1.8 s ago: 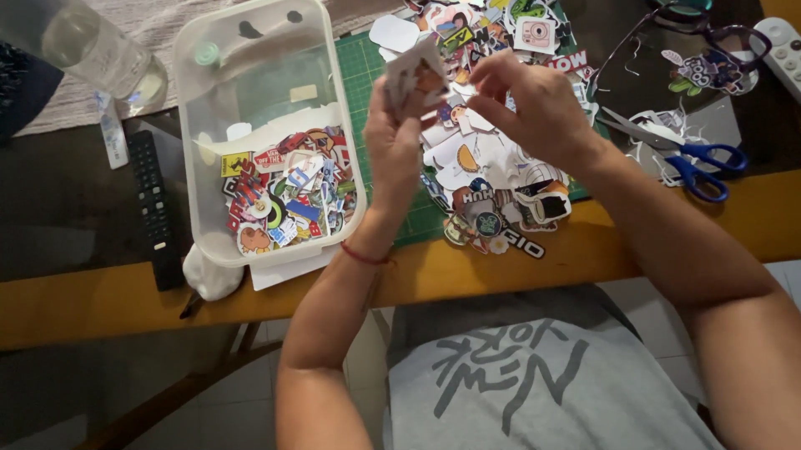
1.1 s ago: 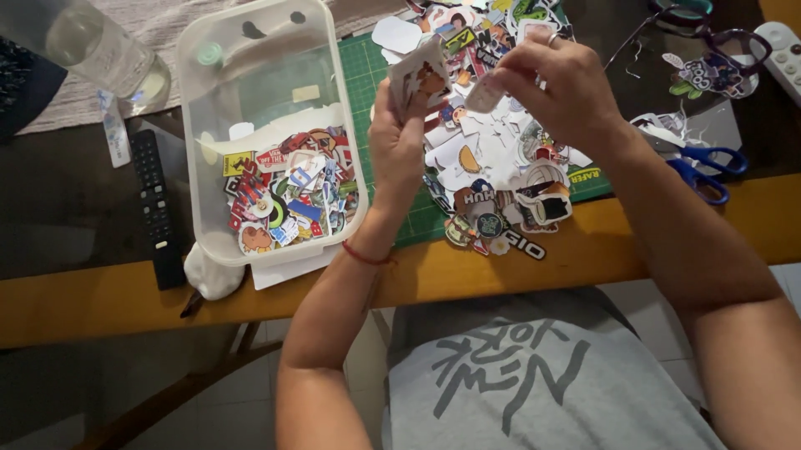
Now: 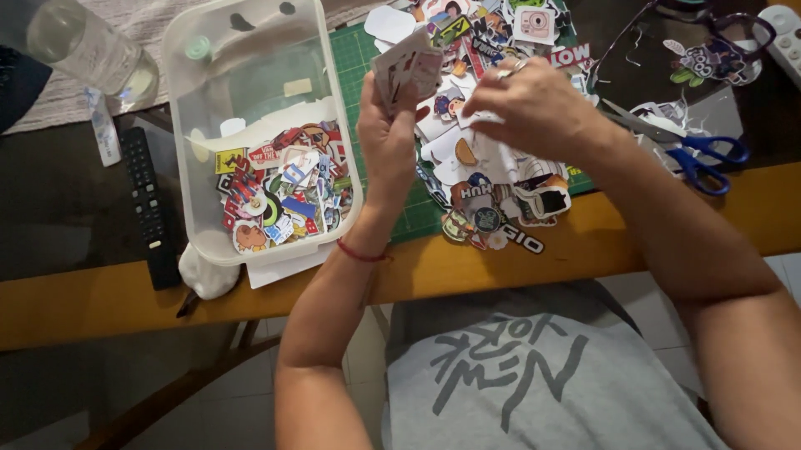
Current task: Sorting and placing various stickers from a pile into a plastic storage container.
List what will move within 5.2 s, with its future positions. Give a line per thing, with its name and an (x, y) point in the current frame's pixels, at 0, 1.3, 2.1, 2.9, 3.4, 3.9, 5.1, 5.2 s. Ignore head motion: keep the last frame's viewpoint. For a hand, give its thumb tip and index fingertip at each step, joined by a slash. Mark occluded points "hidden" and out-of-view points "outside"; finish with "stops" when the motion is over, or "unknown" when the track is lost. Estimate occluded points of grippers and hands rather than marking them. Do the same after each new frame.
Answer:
stack of pale stickers: (405, 71) (409, 73) (407, 69) (410, 71) (421, 72) (432, 78) (285, 163) (285, 163)
grey cartoon sticker: hidden hidden hidden hidden hidden (492, 70) (319, 191) (319, 191)
left hand: (413, 97)/(404, 71) (414, 95)/(405, 70) (410, 108)/(402, 73) (413, 100)/(404, 72) (424, 97)/(420, 73) (430, 109)/(432, 85) (206, 164)/(188, 135) (213, 162)/(209, 145)
right hand: (472, 128)/(467, 113) (462, 175)/(451, 156) (484, 207)/(478, 186) (490, 80)/(487, 69) (508, 106)/(491, 79) (505, 60)/(505, 55) (466, 95)/(466, 82) (466, 95)/(466, 82)

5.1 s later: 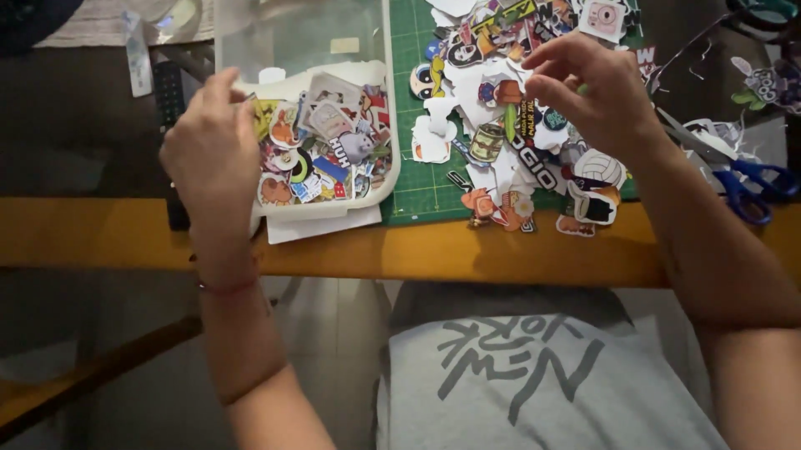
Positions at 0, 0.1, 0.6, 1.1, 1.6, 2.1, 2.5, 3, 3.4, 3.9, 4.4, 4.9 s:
yellow Ferrari sticker: (263, 116) (263, 116) (263, 116) (263, 116) (263, 116) (267, 105) (280, 124) (274, 115) (278, 116) stops
left hand: (248, 107)/(236, 73) (256, 106)/(256, 87) (295, 135)/(291, 98) (262, 137)/(259, 128) (250, 140)/(259, 137) (255, 143)/(258, 137) (265, 120)/(283, 120) (254, 141)/(258, 139) (248, 120)/(259, 123) (287, 107)/(280, 79) (532, 81)/(559, 27) (475, 74)/(491, 22)
right hand: (527, 80)/(529, 65) (528, 79)/(530, 65) (589, 22)/(584, 25) (564, 42)/(567, 35) (564, 44)/(562, 39) (562, 47)/(559, 43) (563, 46)/(561, 41) (584, 29)/(581, 26) (581, 30)/(576, 27) (580, 31)/(577, 23) (615, 22)/(629, 34) (545, 82)/(573, 51)

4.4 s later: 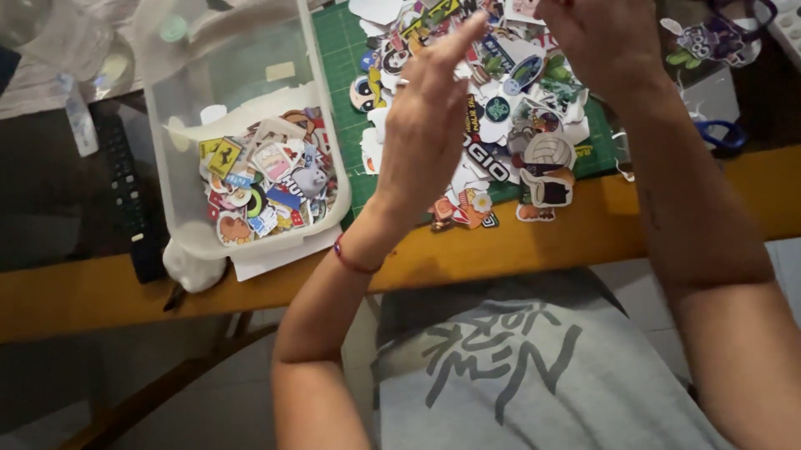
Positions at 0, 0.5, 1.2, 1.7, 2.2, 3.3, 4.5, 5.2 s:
small bunch of dark stickers: hidden hidden (478, 64) (432, 64) (437, 64) (434, 53) (406, 48) (413, 48)
left hand: (462, 80)/(470, 26) (413, 78)/(415, 24) (457, 80)/(450, 46) (435, 69)/(440, 57) (437, 71)/(447, 50) (424, 69)/(431, 44) (404, 60)/(414, 34) (410, 64)/(419, 38)
right hand: (543, 1)/(559, 10) (488, 70)/(511, 34) (493, 58)/(496, 50) (452, 107)/(448, 56) (463, 72)/(471, 57) (472, 80)/(476, 63) (437, 141)/(452, 115) (436, 88)/(439, 81)

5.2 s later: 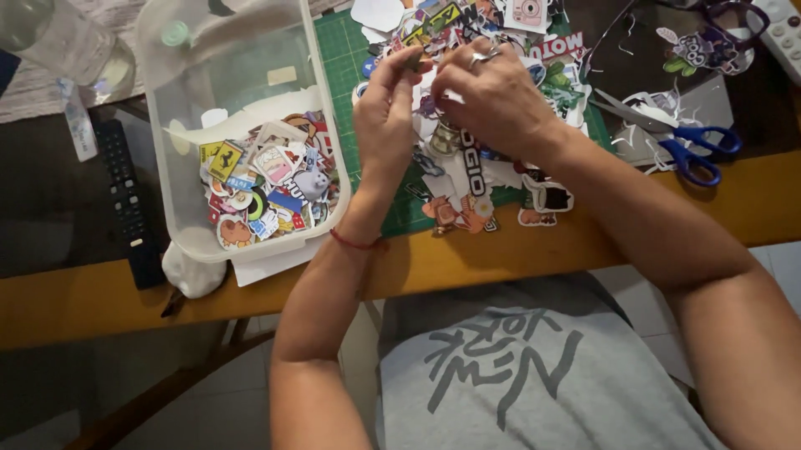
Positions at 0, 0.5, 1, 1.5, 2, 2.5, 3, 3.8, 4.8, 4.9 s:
black OGIO sticker: (473, 165) (473, 165) (473, 165) (473, 165) (473, 165) (473, 165) (473, 165) (473, 165) (468, 138) (461, 116)
small bunch of dark stickers: (413, 60) (424, 64) (423, 64) (423, 67) (432, 75) (413, 67) (432, 77) (426, 72) (434, 78) (443, 84)
left hand: (410, 75)/(419, 50) (424, 77)/(423, 49) (416, 76)/(420, 48) (416, 78)/(424, 53) (436, 84)/(440, 61) (413, 75)/(417, 51) (433, 87)/(442, 63) (429, 77)/(433, 55) (436, 87)/(442, 63) (443, 96)/(453, 72)
right hand: (435, 99)/(438, 92) (438, 103)/(452, 74) (451, 139)/(436, 101) (448, 122)/(448, 109) (447, 93)/(448, 76) (442, 101)/(451, 83) (457, 93)/(461, 68) (458, 133)/(457, 113) (475, 106)/(479, 99) (476, 90)/(480, 81)

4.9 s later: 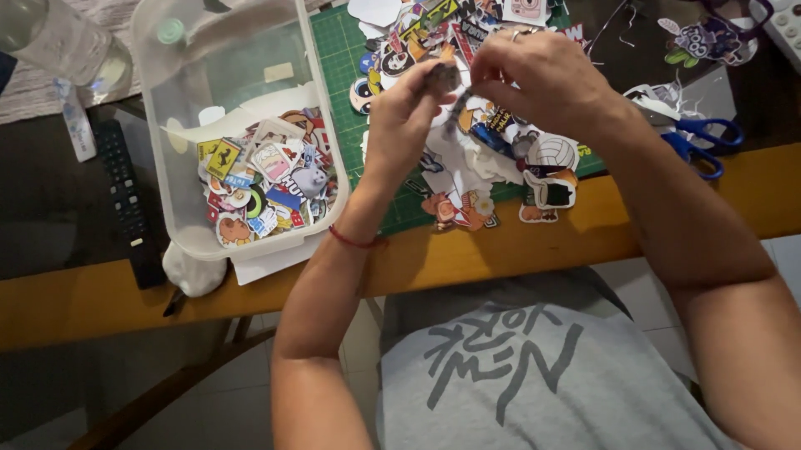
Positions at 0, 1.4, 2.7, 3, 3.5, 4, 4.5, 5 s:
black OGIO sticker: (458, 110) (451, 60) (450, 70) (446, 65) (431, 61) (432, 67) (438, 68) (396, 58)
small bunch of dark stickers: (442, 79) (454, 81) (456, 89) (454, 87) (445, 82) (446, 83) (450, 73) (414, 57)
orange cartoon sticker: (442, 207) (468, 83) (466, 86) (464, 85) (453, 80) (454, 81) (455, 71) (418, 54)
left hand: (442, 91)/(452, 66) (452, 83)/(471, 76) (456, 89)/(471, 77) (457, 86)/(471, 73) (444, 79)/(459, 73) (445, 78)/(463, 81) (464, 91)/(469, 74) (424, 68)/(429, 59)
right hand: (476, 84)/(480, 75) (465, 84)/(486, 81) (472, 82)/(488, 74) (473, 83)/(481, 71) (468, 85)/(472, 69) (461, 87)/(470, 77) (457, 90)/(480, 66) (491, 191)/(471, 167)

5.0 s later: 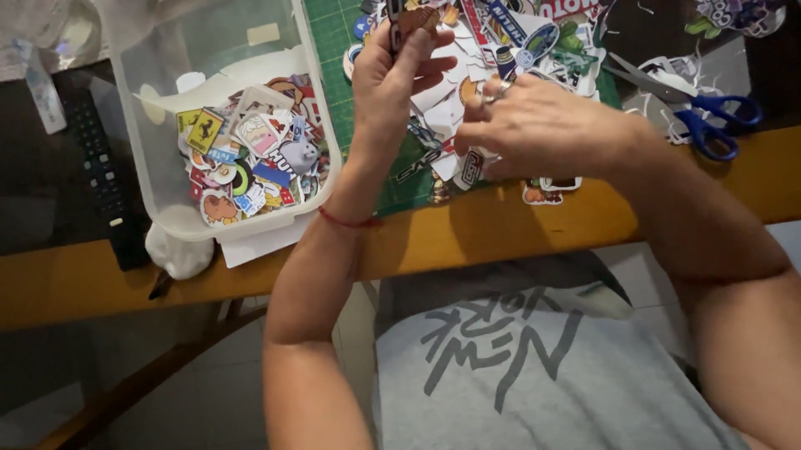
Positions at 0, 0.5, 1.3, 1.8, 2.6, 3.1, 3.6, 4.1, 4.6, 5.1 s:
black OGIO sticker: (396, 20) (409, 24) (432, 29) (378, 14) (376, 15) (379, 15) (385, 19) (415, 25) (417, 27) (403, 22)
small bunch of dark stickers: (414, 22) (429, 28) (448, 45) (398, 17) (396, 15) (399, 17) (406, 21) (436, 38) (436, 35) (422, 28)
LEGO logo sticker: (471, 167) (467, 133) (461, 68) (416, 12) (413, 10) (416, 12) (422, 15) (453, 38) (452, 30) (436, 18)
long narrow black sticker: (417, 166) (417, 166) (417, 166) (417, 166) (427, 147) (432, 149) (444, 134) (477, 11) (479, 8) (462, 18)
left hand: (425, 36)/(430, 26) (439, 43)/(447, 35) (455, 54)/(466, 34) (414, 32)/(416, 8) (410, 30)/(415, 7) (413, 28)/(420, 13) (418, 30)/(424, 11) (451, 55)/(453, 22) (445, 54)/(447, 45) (436, 45)/(440, 34)
right hand: (493, 172)/(472, 146) (480, 152)/(483, 154) (464, 36)/(477, 36) (418, 152)/(432, 103) (460, 162)/(472, 153) (475, 139)/(466, 132) (470, 141)/(485, 134) (478, 59)/(484, 46) (466, 59)/(470, 49) (459, 71)/(471, 82)

